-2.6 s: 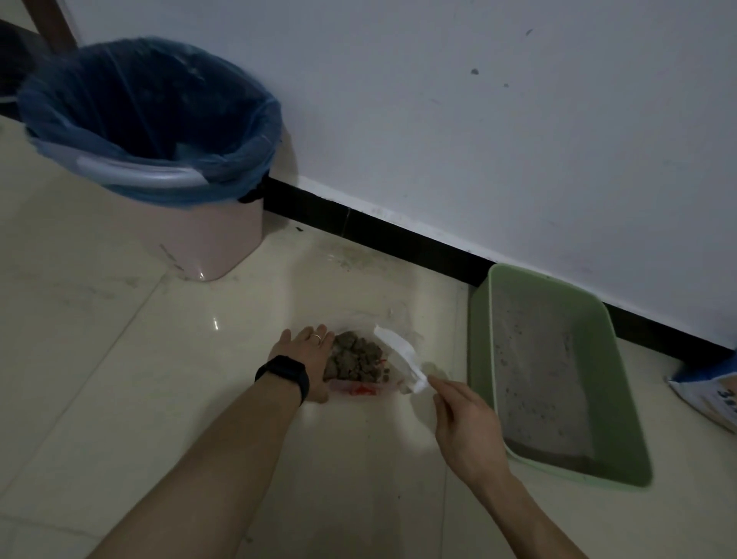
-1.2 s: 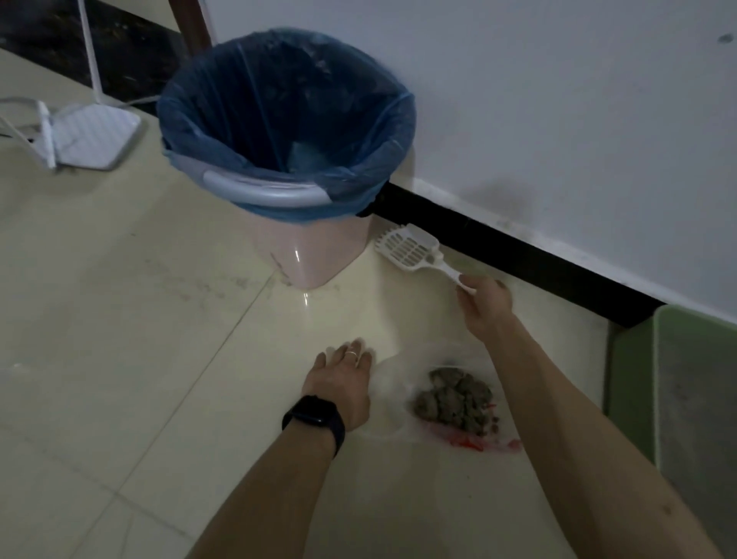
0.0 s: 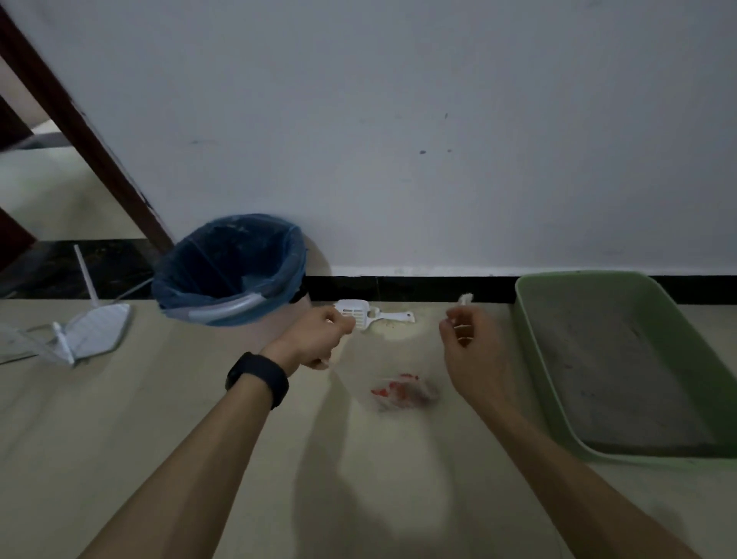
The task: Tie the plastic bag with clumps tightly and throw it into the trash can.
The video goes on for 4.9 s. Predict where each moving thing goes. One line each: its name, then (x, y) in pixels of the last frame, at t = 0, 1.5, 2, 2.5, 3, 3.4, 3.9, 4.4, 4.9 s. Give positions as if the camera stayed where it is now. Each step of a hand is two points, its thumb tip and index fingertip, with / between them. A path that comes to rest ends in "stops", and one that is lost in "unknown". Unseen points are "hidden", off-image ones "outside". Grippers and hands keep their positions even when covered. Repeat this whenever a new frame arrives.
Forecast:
translucent plastic bag with litter clumps: (397, 375) (342, 413) (363, 410) (361, 407) (370, 427) (372, 423) (371, 421) (377, 419) (373, 429)
left hand: (354, 316)/(348, 329) (350, 308)/(355, 309) (368, 371)/(365, 374) (356, 335)/(364, 349) (305, 406)/(310, 400) (294, 380)/(308, 396) (359, 388)/(364, 396) (368, 388)/(370, 395) (391, 397)/(387, 401)
right hand: (445, 319)/(448, 314) (324, 355)/(327, 380) (373, 368)/(373, 357) (371, 345)/(371, 346) (452, 426)/(454, 454) (432, 395)/(423, 413) (395, 397)/(392, 396) (381, 393)/(378, 394) (390, 382)/(381, 393)

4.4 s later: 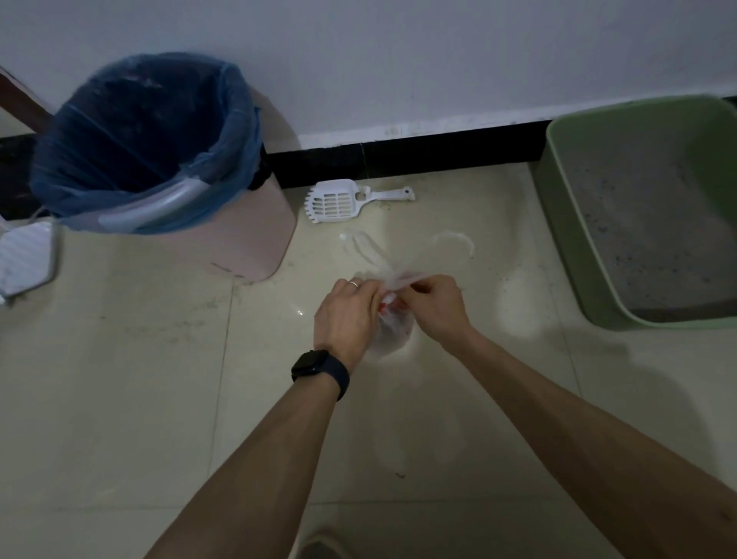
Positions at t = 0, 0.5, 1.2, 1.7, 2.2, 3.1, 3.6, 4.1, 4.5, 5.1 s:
translucent plastic bag with litter clumps: (390, 320) (387, 333) (380, 345) (385, 331) (382, 326) (364, 321) (138, 130) (77, 112) (162, 166) (176, 144)
left hand: (374, 287)/(377, 293) (405, 293)/(399, 298) (391, 305)/(389, 312) (380, 286)/(384, 292) (343, 292)/(346, 296) (353, 304)/(361, 285) (148, 65)/(133, 92) (66, 78)/(67, 100) (158, 154)/(154, 165) (126, 144)/(107, 124)
right hand: (391, 290)/(387, 292) (400, 275)/(390, 289) (395, 315)/(401, 314) (379, 284)/(400, 295) (412, 299)/(425, 310) (374, 305)/(378, 282) (234, 94)/(212, 98) (184, 162)/(193, 132) (192, 176)/(210, 158) (188, 165)/(194, 135)

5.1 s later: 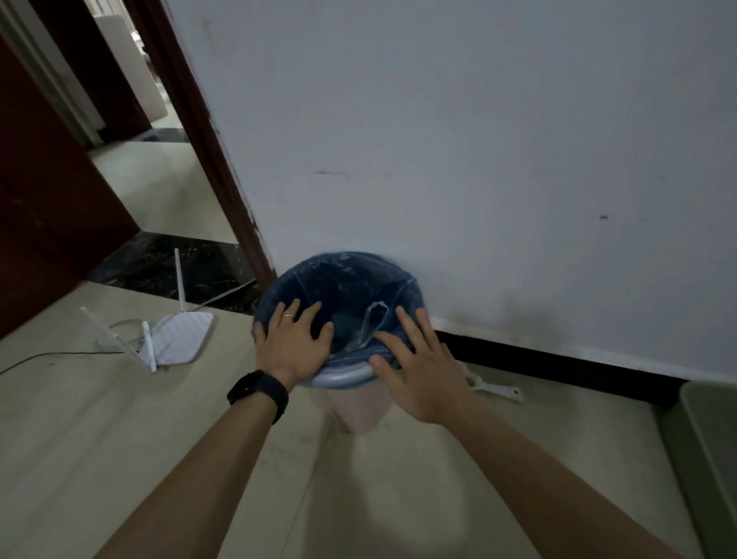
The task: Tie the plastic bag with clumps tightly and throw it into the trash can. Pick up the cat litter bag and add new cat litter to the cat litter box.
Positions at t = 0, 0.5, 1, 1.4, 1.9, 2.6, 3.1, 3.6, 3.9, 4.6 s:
left hand: (329, 320)/(317, 298) (537, 478)/(541, 435) outside/(561, 548) outside unknown
right hand: (373, 357)/(376, 326) outside/(619, 541) outside outside unknown

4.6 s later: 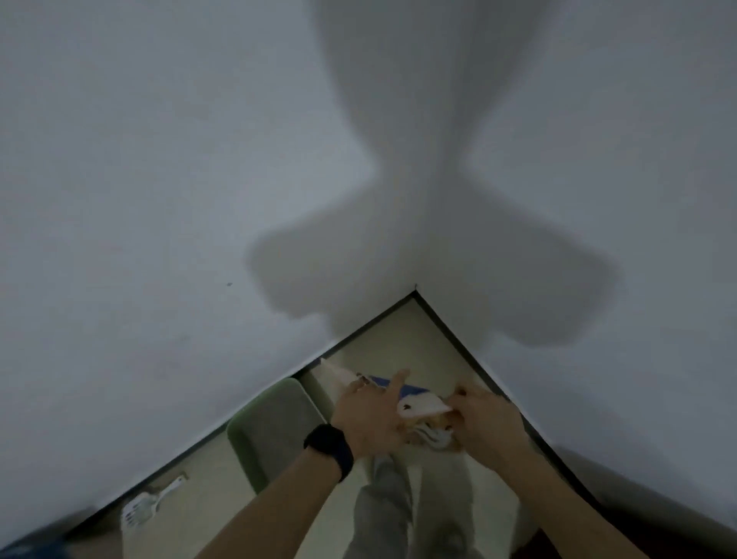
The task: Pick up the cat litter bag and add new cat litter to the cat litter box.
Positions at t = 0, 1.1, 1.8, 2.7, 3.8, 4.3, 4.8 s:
orange and blue cat litter bag: (415, 409) (335, 510) outside (353, 540) (335, 487) (339, 522) (362, 496)
right hand: (442, 408)/(445, 408) outside outside outside (311, 532)/(320, 519) (316, 551)/(327, 539) (328, 530)/(336, 527)

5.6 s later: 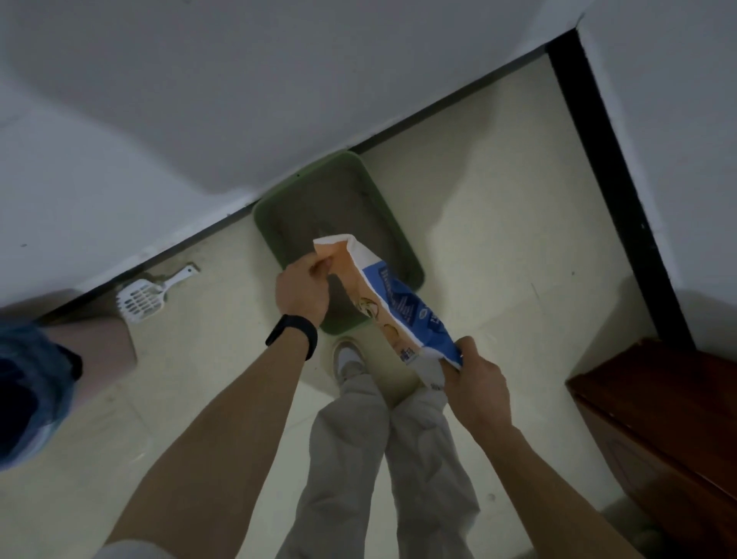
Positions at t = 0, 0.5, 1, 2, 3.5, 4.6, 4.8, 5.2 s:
orange and blue cat litter bag: (389, 305) (410, 321) (416, 332) (411, 308) (513, 242) (541, 96) (535, 103) (535, 103)
left hand: (324, 256)/(326, 263) (350, 278)/(351, 284) (360, 276)/(359, 274) (482, 372)/(484, 365) (575, 230)/(564, 237) (690, 18)/outside outside unknown
right hand: (442, 359)/(452, 357) (460, 372)/(462, 372) (462, 385)/(471, 383) (502, 376)/(497, 377) outside outside outside unknown

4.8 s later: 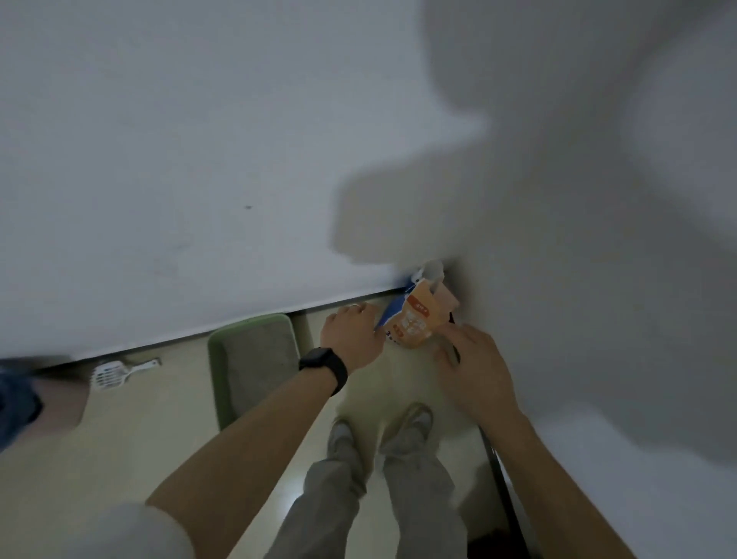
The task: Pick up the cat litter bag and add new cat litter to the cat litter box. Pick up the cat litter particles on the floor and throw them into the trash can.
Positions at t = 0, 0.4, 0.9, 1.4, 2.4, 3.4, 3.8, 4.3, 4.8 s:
left hand: (381, 325)/(376, 310) (207, 451)/(219, 411) outside outside (58, 519)/(81, 491) (175, 432)/(180, 413) (157, 432)/(169, 416) (165, 413)/(173, 394) (177, 427)/(188, 408)
right hand: (439, 347)/(434, 337) (272, 504)/(284, 443) outside outside outside/(137, 543) (167, 464)/(185, 448) (203, 445)/(225, 434) (197, 434)/(218, 420) (199, 420)/(215, 405)

